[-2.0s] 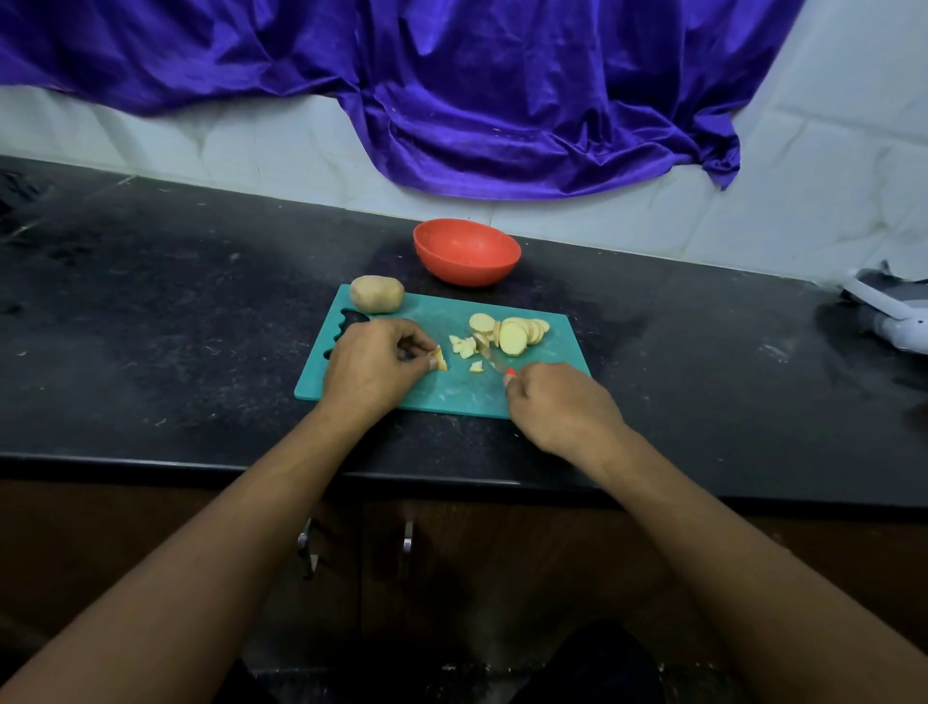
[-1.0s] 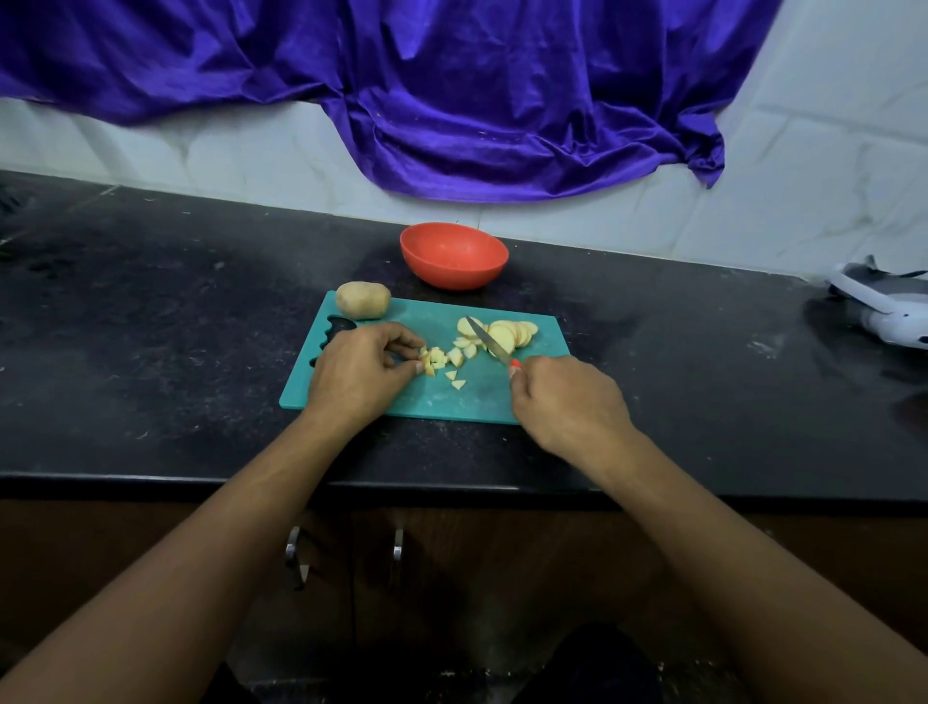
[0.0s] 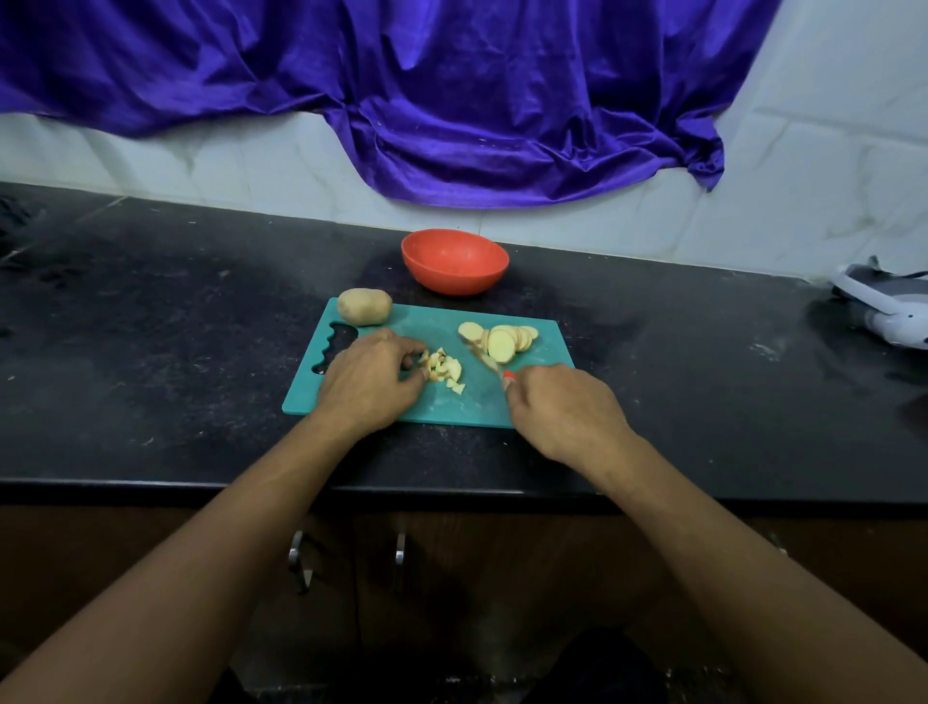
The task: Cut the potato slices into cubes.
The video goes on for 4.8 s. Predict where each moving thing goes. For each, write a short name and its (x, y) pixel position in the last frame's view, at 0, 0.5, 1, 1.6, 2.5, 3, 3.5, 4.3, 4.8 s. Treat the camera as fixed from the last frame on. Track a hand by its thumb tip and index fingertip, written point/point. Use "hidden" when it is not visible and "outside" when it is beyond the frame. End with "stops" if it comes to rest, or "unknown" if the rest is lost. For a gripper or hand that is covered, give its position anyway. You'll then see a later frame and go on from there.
knife with orange handle: (502, 372) (523, 366) (557, 367) (558, 365) (541, 361) (556, 356) (564, 322) (480, 295) (501, 297)
pile of round potato slices: (500, 340) (500, 340) (500, 340) (500, 340) (500, 340) (500, 340) (516, 340) (462, 334) (445, 335)
bunch of chopped potato pieces: (444, 369) (463, 371) (494, 381) (494, 381) (503, 382) (518, 384) stops
left hand: (428, 366)/(428, 341) (454, 379)/(455, 357) (448, 365)/(448, 336) (444, 354)/(443, 326) (487, 408)/(480, 364) (507, 396)/(503, 366) (516, 344)/(515, 309) (479, 341)/(483, 314) (471, 348)/(464, 312)
right hand: (501, 372)/(521, 403) (526, 367)/(537, 405) (558, 367)/(569, 408) (558, 365)/(572, 406) (543, 362)/(552, 402) (562, 357)/(569, 396) (568, 337)/(559, 341) (479, 336)/(482, 329) (492, 333)/(493, 320)

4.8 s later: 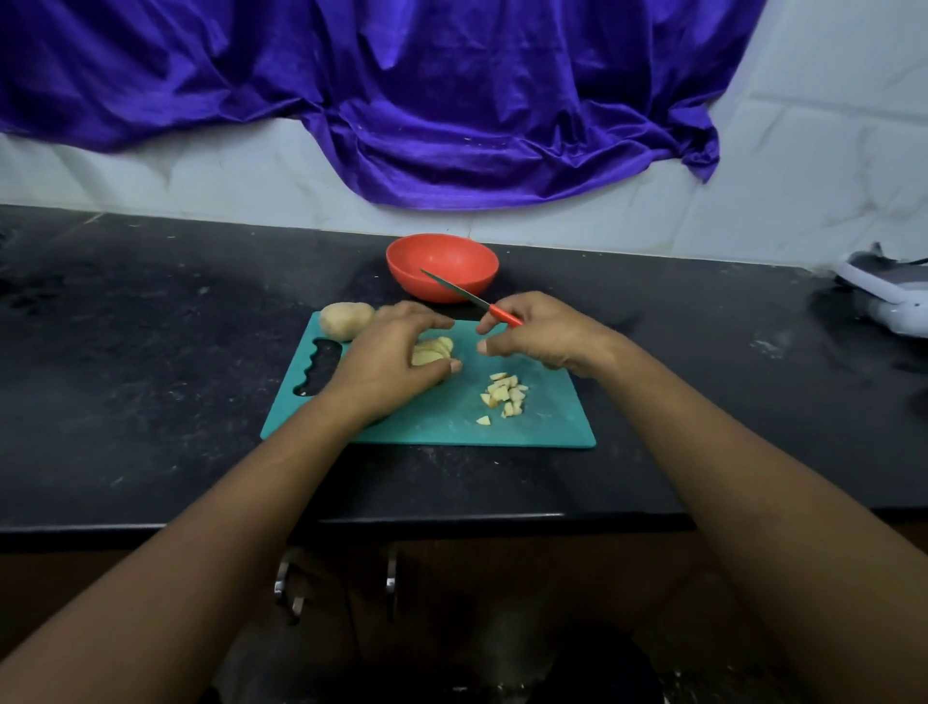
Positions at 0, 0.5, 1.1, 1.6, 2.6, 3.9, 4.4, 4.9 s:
knife with orange handle: (489, 308) (519, 367) (528, 317) (513, 319) (479, 341) (510, 347) (494, 346) (505, 350)
pile of round potato slices: (431, 351) (421, 358) (421, 358) (421, 358) (426, 364) (433, 345) (449, 356) (438, 350)
bunch of chopped potato pieces: (503, 395) (511, 393) (525, 346) (501, 340) (506, 352) stops
left hand: (459, 363)/(451, 325) (494, 413)/(490, 398) (517, 350)/(520, 340) (440, 323)/(441, 315) (422, 367)/(425, 336) (466, 388)/(469, 377) (455, 371)/(460, 356) (457, 354)/(451, 331)
right hand: (481, 346)/(482, 331) (509, 418)/(514, 381) (517, 363)/(521, 349) (494, 342)/(517, 334) (458, 361)/(478, 369) (484, 370)/(503, 383) (481, 385)/(478, 378) (490, 385)/(497, 384)

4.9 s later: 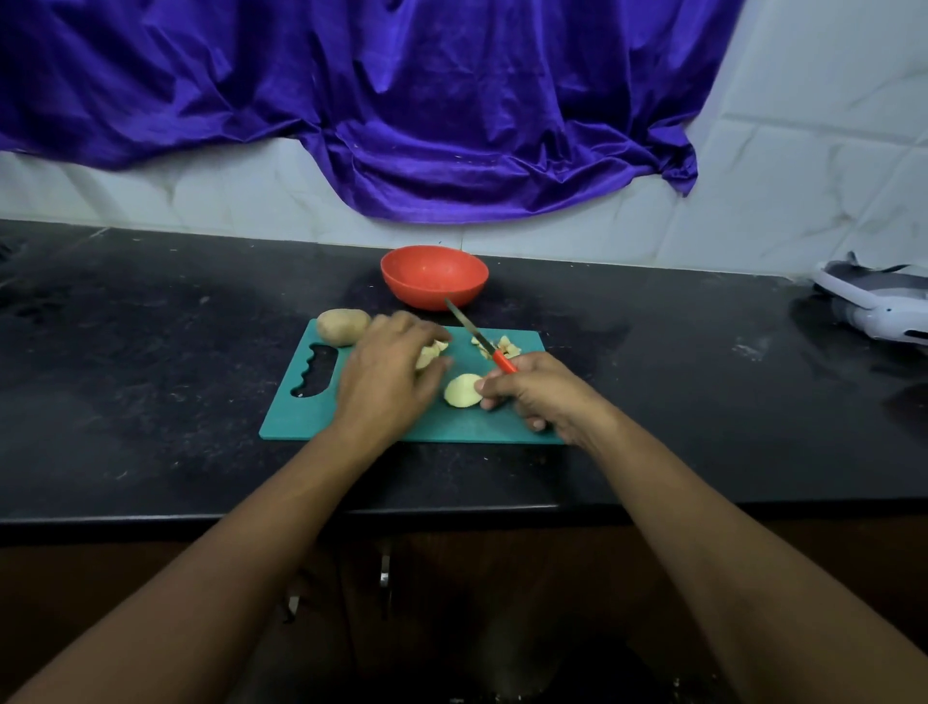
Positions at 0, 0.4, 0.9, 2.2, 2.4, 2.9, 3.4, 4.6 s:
knife with orange handle: (493, 353) (509, 366) (502, 408) (495, 413) (493, 415) (477, 401) (492, 412) (479, 416)
pile of round potato slices: (429, 353) (410, 353) stops
left hand: (447, 356)/(441, 335) (469, 395)/(463, 376) (469, 396)/(458, 382) (466, 399)/(456, 383) stops
right hand: (480, 386)/(486, 385) (508, 375)/(507, 391) (503, 404)/(490, 374) (500, 414)/(488, 381) (497, 413)/(483, 381) (488, 428)/(479, 376) (497, 411)/(482, 381) (486, 415)/(473, 383)

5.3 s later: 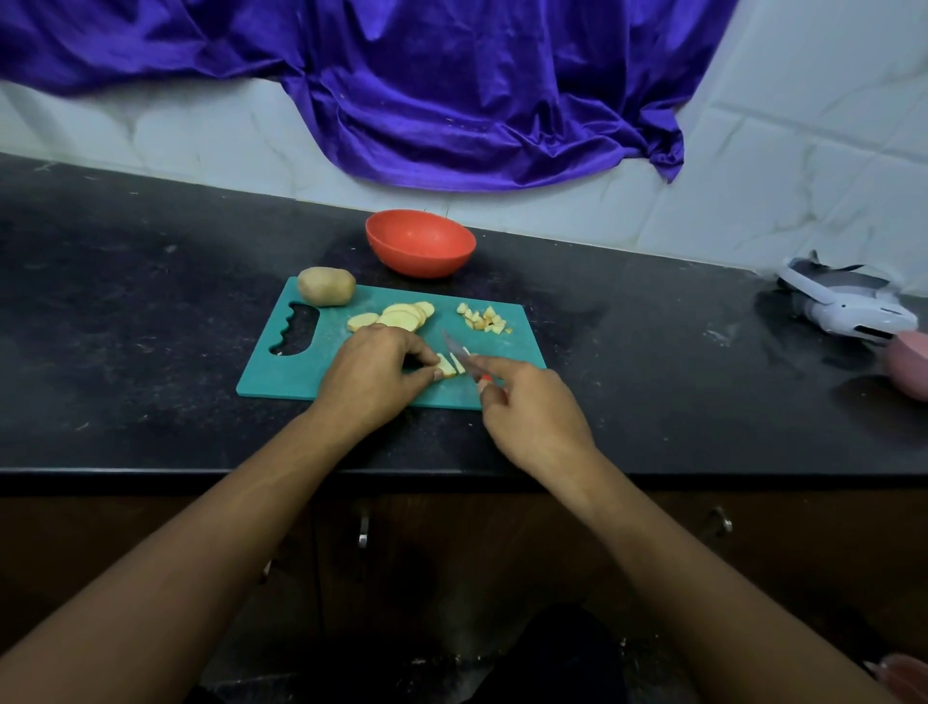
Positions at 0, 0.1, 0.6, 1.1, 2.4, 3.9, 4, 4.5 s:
knife with orange handle: (477, 375) (472, 376) (452, 374) (466, 385) (457, 387) (481, 350) (473, 345) (471, 334)
right hand: (484, 373)/(469, 345) (478, 377)/(463, 349) (465, 392)/(453, 350) (473, 385)/(456, 357) (461, 387)/(443, 353) (455, 371)/(481, 369) (454, 370)/(477, 369) (457, 351)/(455, 346)

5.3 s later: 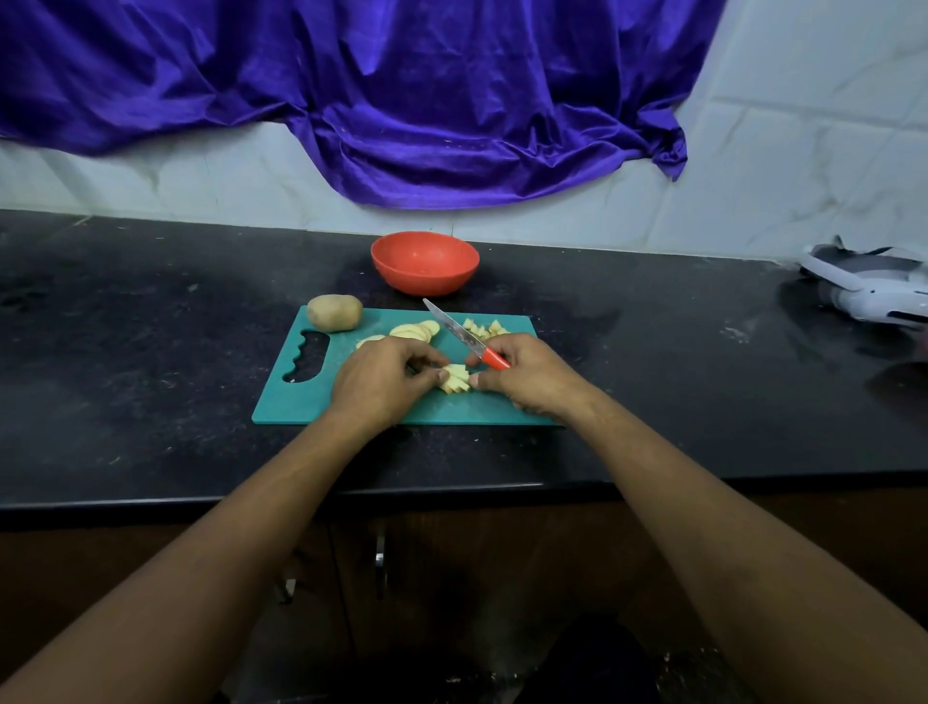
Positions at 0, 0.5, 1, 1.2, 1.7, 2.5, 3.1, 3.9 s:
knife with orange handle: (484, 353) (488, 355) (463, 350) (461, 346) (466, 342) (460, 342) (472, 382) (487, 393)
left hand: (444, 372)/(448, 361) (441, 396)/(442, 358) (442, 389)/(436, 376) (443, 387)/(436, 373) (443, 389)/(437, 377) (445, 385)/(437, 372) stops
right hand: (469, 377)/(468, 363) (473, 383)/(475, 370) (459, 383)/(451, 372) (459, 382)/(450, 370) (456, 361)/(458, 364) (462, 362)/(461, 365) (479, 390)/(455, 358) (494, 398)/(474, 367)

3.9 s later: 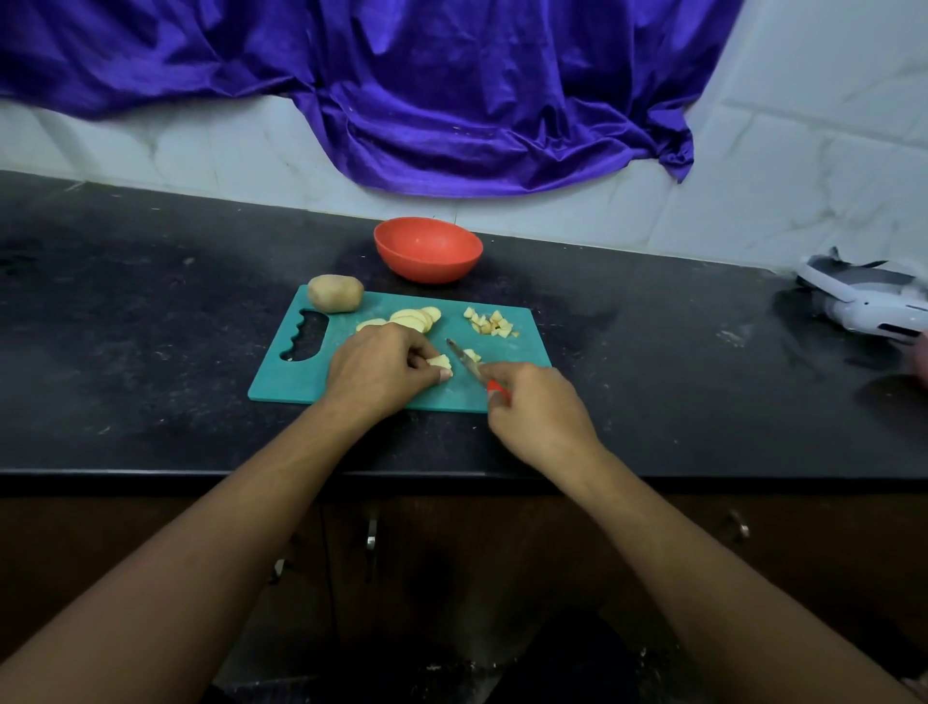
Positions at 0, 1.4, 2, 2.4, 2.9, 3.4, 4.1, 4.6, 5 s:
knife with orange handle: (487, 382) (456, 375) (470, 381) (458, 380) (469, 391) (474, 393) (506, 349) (491, 342) (490, 343)
pile of round potato slices: (409, 319) (409, 319) (409, 319) (409, 319) (409, 319) (409, 319) (409, 319) (416, 320) (430, 320)
potato slice: (441, 364) (441, 363) (437, 368) (437, 367) (453, 363) (461, 359) hidden hidden hidden
potato slice: hidden hidden hidden hidden hidden hidden hidden (404, 329) (427, 343)
left hand: (448, 367)/(435, 356) (443, 369)/(434, 362) (438, 376)/(429, 361) (435, 372)/(429, 363) (431, 361)/(435, 356) (403, 346)/(405, 335) (405, 340)/(407, 330) (417, 343)/(405, 306) (436, 355)/(426, 328)
right hand: (494, 387)/(475, 355) (469, 399)/(451, 357) (474, 385)/(456, 356) (466, 386)/(446, 357) (474, 392)/(457, 370) (479, 396)/(465, 374) (513, 351)/(502, 336) (496, 346)/(493, 334) (494, 346)/(491, 335)

